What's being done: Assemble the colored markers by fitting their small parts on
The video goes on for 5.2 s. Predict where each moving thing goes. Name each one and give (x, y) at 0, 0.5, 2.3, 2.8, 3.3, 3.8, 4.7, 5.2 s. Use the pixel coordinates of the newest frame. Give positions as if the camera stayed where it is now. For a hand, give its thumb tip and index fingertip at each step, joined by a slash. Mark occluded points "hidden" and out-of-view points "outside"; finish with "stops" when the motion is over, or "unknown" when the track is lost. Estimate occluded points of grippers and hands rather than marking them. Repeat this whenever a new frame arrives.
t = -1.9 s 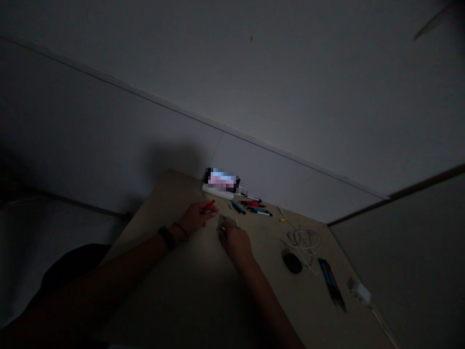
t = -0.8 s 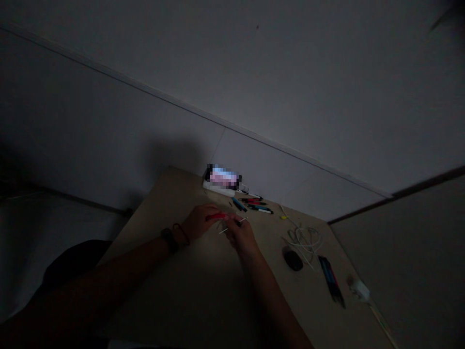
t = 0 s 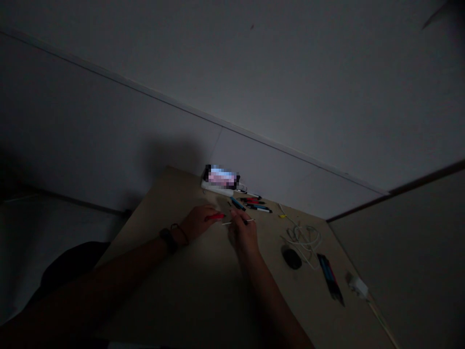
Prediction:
thin white ink refill: (238, 222) hidden (239, 219) (241, 220) (232, 220) (230, 218) (227, 221) (223, 214)
black pen end piece: (244, 221) hidden (239, 224) (244, 227) (240, 226) (237, 225) (235, 228) (233, 226)

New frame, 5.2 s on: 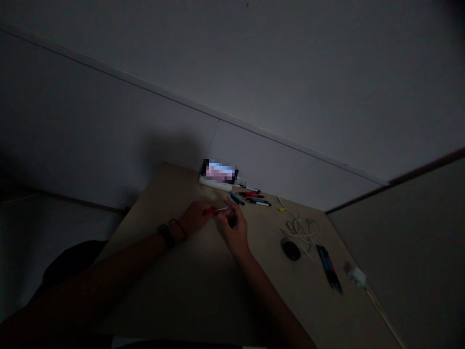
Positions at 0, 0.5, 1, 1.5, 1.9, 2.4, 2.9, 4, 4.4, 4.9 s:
thin white ink refill: (221, 209) (213, 200) (222, 209) (223, 211) (224, 211) (221, 212) (216, 199) (222, 205) stops
black pen end piece: (232, 220) (231, 219) (250, 217) (249, 220) (247, 219) (235, 219) (238, 213) (241, 205) stops
left hand: (218, 213)/(217, 216) (217, 208)/(217, 205) (220, 211)/(215, 218) (220, 214)/(212, 222) (220, 216)/(212, 223) (217, 218)/(214, 222) (219, 207)/(216, 205) (221, 208)/(217, 214) stops
right hand: (218, 214)/(221, 204) (217, 211)/(215, 212) (241, 206)/(237, 206) (241, 210)/(239, 211) (237, 211)/(236, 214) (223, 213)/(224, 213) (239, 208)/(234, 203) (248, 200)/(241, 199) stops

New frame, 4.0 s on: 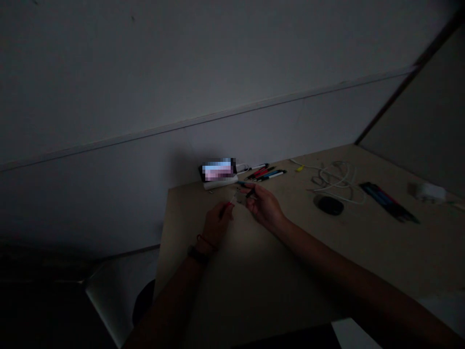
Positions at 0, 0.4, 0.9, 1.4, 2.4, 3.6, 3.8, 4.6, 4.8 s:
red pen barrel: (226, 208) (227, 210) (226, 209) (227, 211) (229, 211) (228, 212) (228, 211) (233, 217) (233, 217)
black pen end piece: (250, 192) (249, 193) (249, 193) (249, 194) (251, 188) (237, 202) (237, 202) (246, 208) (246, 208)
left hand: (232, 205)/(233, 212) (233, 206)/(234, 213) (233, 207)/(234, 213) (234, 207)/(234, 214) (235, 209)/(236, 213) (234, 210)/(237, 212) (235, 211)/(239, 214) (241, 218)/(244, 214) (242, 218)/(243, 220)
right hand: (254, 184)/(247, 186) (253, 183)/(245, 185) (252, 183)/(244, 186) (251, 184)/(242, 187) (257, 179)/(249, 178) (239, 196)/(231, 196) (238, 198)/(233, 203) (236, 202)/(251, 215) (235, 204)/(250, 216)

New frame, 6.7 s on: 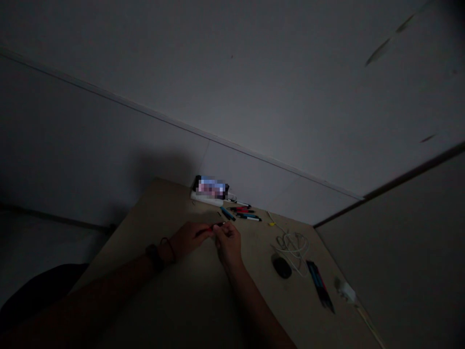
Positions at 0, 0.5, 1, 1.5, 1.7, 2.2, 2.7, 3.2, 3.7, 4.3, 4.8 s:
left hand: (213, 232)/(210, 240) (214, 234)/(210, 242) (211, 228)/(216, 230) (211, 228)/(211, 239) (211, 229)/(214, 235) (211, 231)/(213, 239) (212, 232)/(209, 242) stops
right hand: (215, 225)/(219, 232) (215, 225)/(215, 226) (214, 226)/(214, 223) (214, 226)/(213, 222) (214, 226)/(213, 224) (213, 226)/(216, 228) (215, 225)/(216, 227) stops

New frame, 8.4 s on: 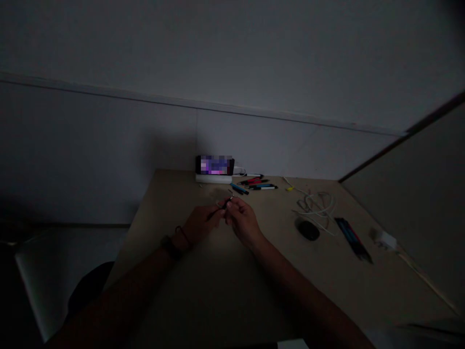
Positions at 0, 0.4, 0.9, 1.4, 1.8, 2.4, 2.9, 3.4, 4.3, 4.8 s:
red pen barrel: (214, 213) (214, 214) (215, 214) (214, 214) (214, 214) (214, 214) (215, 214) (215, 215) (223, 227) (223, 230)
left hand: (224, 212)/(223, 224) (224, 212)/(223, 224) (225, 213)/(224, 223) (225, 213)/(224, 223) (225, 213)/(224, 223) (225, 213)/(223, 224) (225, 214)/(225, 224) (225, 214)/(225, 224) (209, 202)/(211, 192) (208, 201)/(203, 187)

